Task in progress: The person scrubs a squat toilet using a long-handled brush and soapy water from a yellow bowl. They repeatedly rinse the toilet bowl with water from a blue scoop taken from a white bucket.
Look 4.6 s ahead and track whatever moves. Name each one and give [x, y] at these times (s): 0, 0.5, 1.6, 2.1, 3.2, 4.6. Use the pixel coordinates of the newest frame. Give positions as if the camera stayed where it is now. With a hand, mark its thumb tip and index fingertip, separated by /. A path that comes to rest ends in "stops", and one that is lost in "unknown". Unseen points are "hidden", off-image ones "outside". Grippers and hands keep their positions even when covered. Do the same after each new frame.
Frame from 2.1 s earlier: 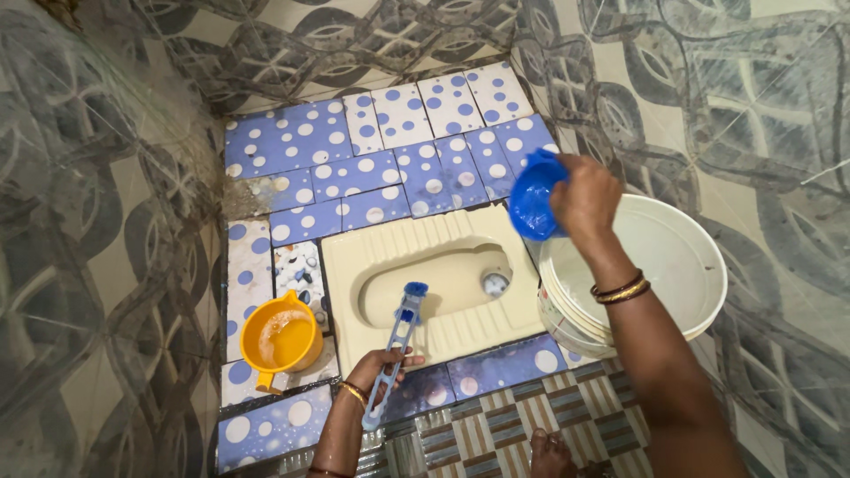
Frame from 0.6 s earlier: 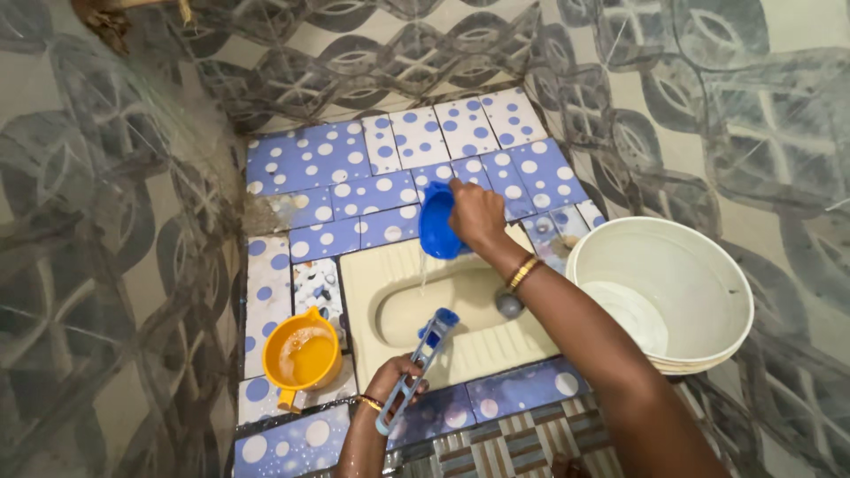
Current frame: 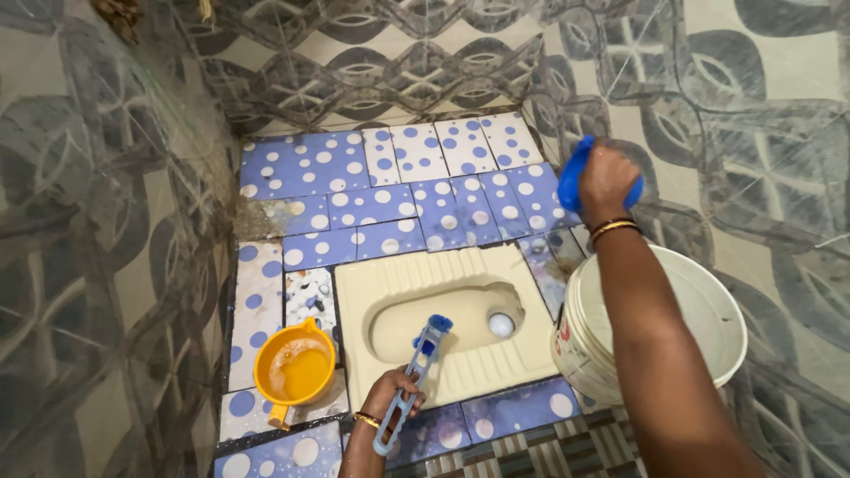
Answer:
blue plastic scoop: [582, 178] [631, 187] [532, 288] [489, 273] [609, 343] [445, 357]
long-handled blue toilet brush: [413, 381] [414, 383] [403, 392] [440, 361] [420, 388] [362, 378]
left hand: [411, 384]/[419, 372] [411, 388]/[419, 376] [404, 393]/[405, 388] [452, 359]/[452, 345] [418, 395]/[432, 378] [359, 391]/[371, 362]
right hand: [600, 156]/[600, 150] [665, 173]/[665, 163] [549, 278]/[541, 258] [509, 277]/[496, 258] [608, 342]/[591, 314] [453, 339]/[462, 343]

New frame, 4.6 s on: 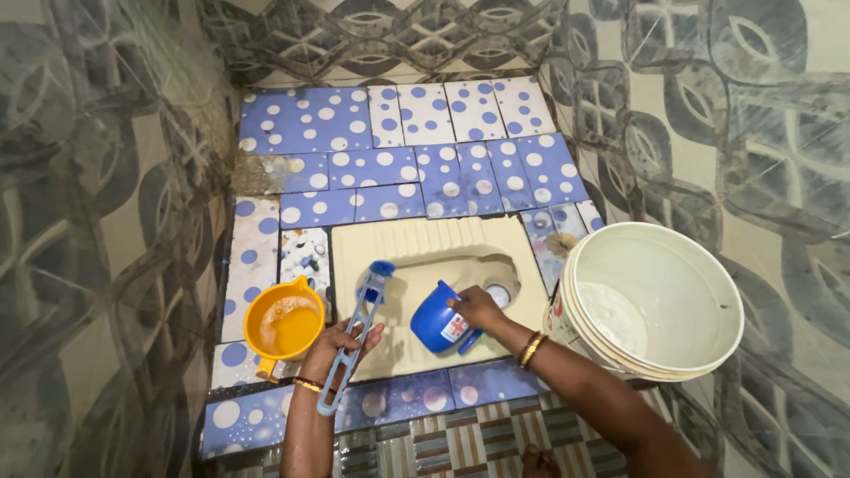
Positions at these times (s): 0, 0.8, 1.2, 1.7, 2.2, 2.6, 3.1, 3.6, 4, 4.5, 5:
blue plastic scoop: [441, 320] [429, 334] [531, 264] [613, 329] [634, 291] [598, 221] [554, 200] [477, 211] [504, 184] [571, 128] [632, 306]
long-handled blue toilet brush: [357, 333] [374, 333] [420, 275] [375, 333] [380, 332] [387, 337] [376, 335] stops
left hand: [353, 345]/[367, 319] [379, 318]/[392, 310] [425, 281]/[426, 263] [381, 341]/[376, 315] [382, 345]/[385, 313] [388, 347]/[391, 319] [379, 345]/[381, 317] stops
right hand: [450, 303]/[458, 308] [436, 293]/[440, 299] [540, 204]/[540, 215] [609, 321]/[611, 314] [638, 277]/[643, 269] [632, 201]/[634, 197] [590, 181]/[593, 175] [501, 190]/[502, 188] [537, 170]/[538, 171] [618, 139]/[616, 140] [621, 271]/[630, 273]

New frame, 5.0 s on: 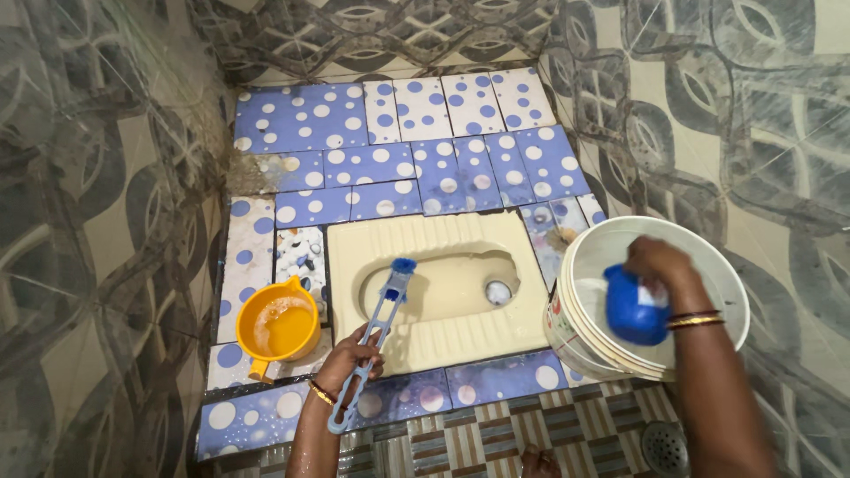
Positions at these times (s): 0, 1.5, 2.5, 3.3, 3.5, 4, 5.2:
blue plastic scoop: [636, 305] [537, 275] [521, 234] [520, 198] [532, 206] [533, 175] [458, 179]
long-handled blue toilet brush: [372, 343] [373, 343] [372, 346] [371, 347] [372, 347] [370, 345] [400, 301]
left hand: [374, 354]/[378, 324] [376, 354]/[380, 325] [374, 356]/[380, 328] [371, 359]/[378, 328] [374, 357]/[381, 327] [370, 357]/[378, 324] [398, 302]/[400, 312]
right hand: [625, 269]/[634, 272] [559, 255]/[560, 265] [541, 218]/[545, 219] [544, 180]/[546, 182] [547, 186]/[552, 184] [510, 205]/[503, 201] [446, 230]/[458, 240]

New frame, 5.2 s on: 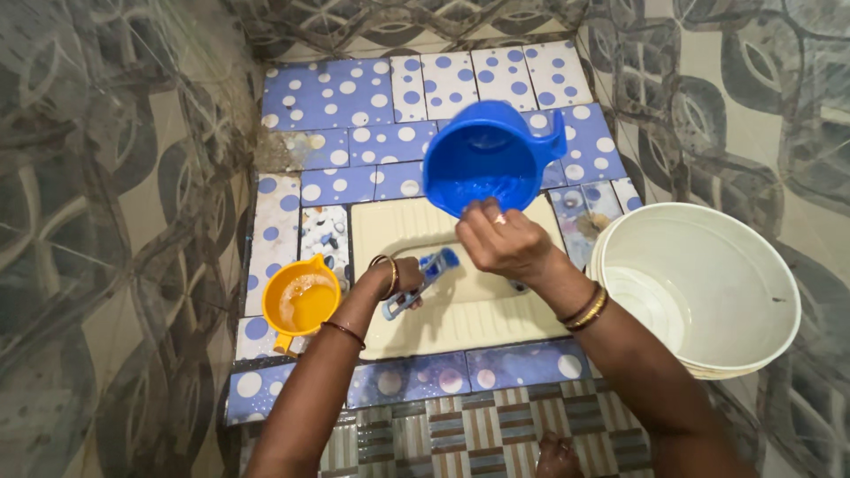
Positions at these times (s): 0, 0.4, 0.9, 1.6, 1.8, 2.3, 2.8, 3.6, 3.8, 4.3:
blue plastic scoop: [485, 159] [438, 156] [692, 306] [623, 309] stops
long-handled blue toilet brush: [420, 283] [413, 281] [352, 285] [465, 280] [492, 251] [421, 269] [469, 269] [444, 274] [439, 281] [454, 231]
left hand: [418, 283]/[420, 293] [406, 276]/[397, 277] [348, 289]/[348, 292] [370, 301]/[359, 301] [329, 318]/[328, 318] [321, 324]/[323, 320] [325, 325]/[324, 319] [325, 319]/[317, 308] [382, 314]/[355, 295] [454, 341]/[450, 338]
right hand: [472, 212]/[484, 223] [412, 213]/[428, 216] [640, 244]/[638, 239] [466, 293]/[470, 284] [501, 283]/[504, 253] [430, 300]/[430, 273] [463, 275]/[474, 251] [444, 296]/[455, 273] [436, 294]/[445, 274] [447, 278]/[467, 242]

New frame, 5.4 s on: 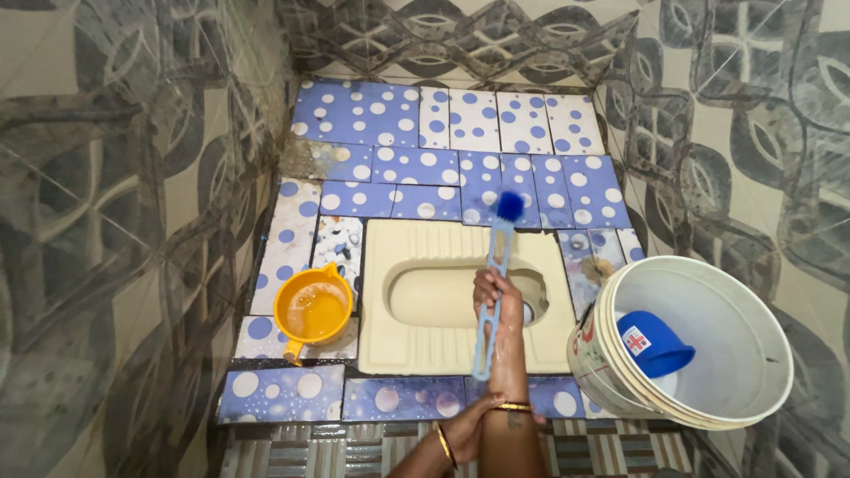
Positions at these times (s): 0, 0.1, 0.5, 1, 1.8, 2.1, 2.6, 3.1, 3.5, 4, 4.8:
long-handled blue toilet brush: [495, 285] [505, 273] [509, 290] [523, 294] [536, 296] [416, 291] [498, 285] [535, 288] [456, 279] [526, 291] [492, 281]
left hand: [502, 394]/[529, 409] [502, 386]/[515, 387] [526, 401]/[537, 420] [364, 321]/[341, 313] [342, 321]/[342, 318] [342, 320]/[342, 317] [344, 326]/[344, 320] [346, 321]/[348, 318] [342, 319]/[343, 315] stops
right hand: [494, 265]/[491, 273] [496, 268]/[505, 255] [513, 273]/[507, 261] [513, 295]/[526, 274] [516, 305]/[537, 290] [432, 322]/[429, 293] [491, 303]/[506, 278] [524, 314]/[543, 287] [462, 313]/[464, 282] [516, 315]/[532, 291] [488, 302]/[498, 275]

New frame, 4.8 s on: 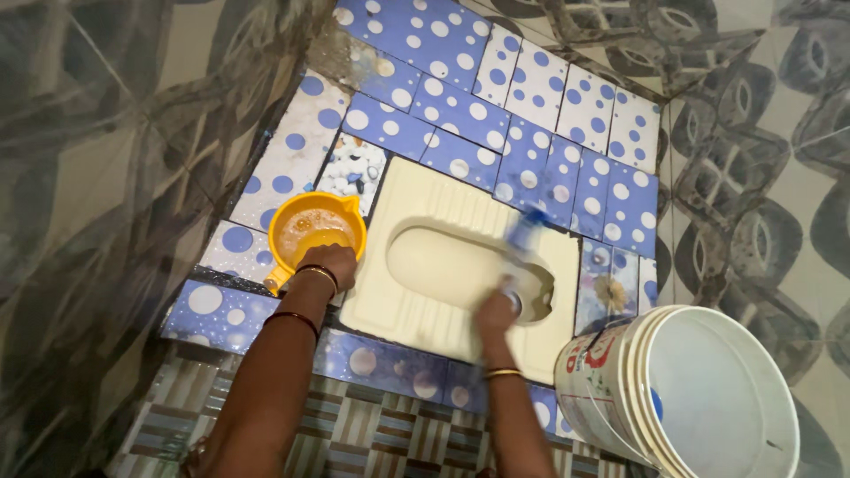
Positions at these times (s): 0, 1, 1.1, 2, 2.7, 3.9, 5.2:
long-handled blue toilet brush: [507, 276] [431, 250] [470, 259] [538, 296] [545, 275] [451, 251] [514, 284]
right hand: [496, 296]/[515, 273] [440, 290]/[444, 259] [466, 292]/[477, 264] [521, 310]/[539, 292] [533, 299]/[546, 269] [456, 291]/[462, 259] [503, 304]/[523, 280]

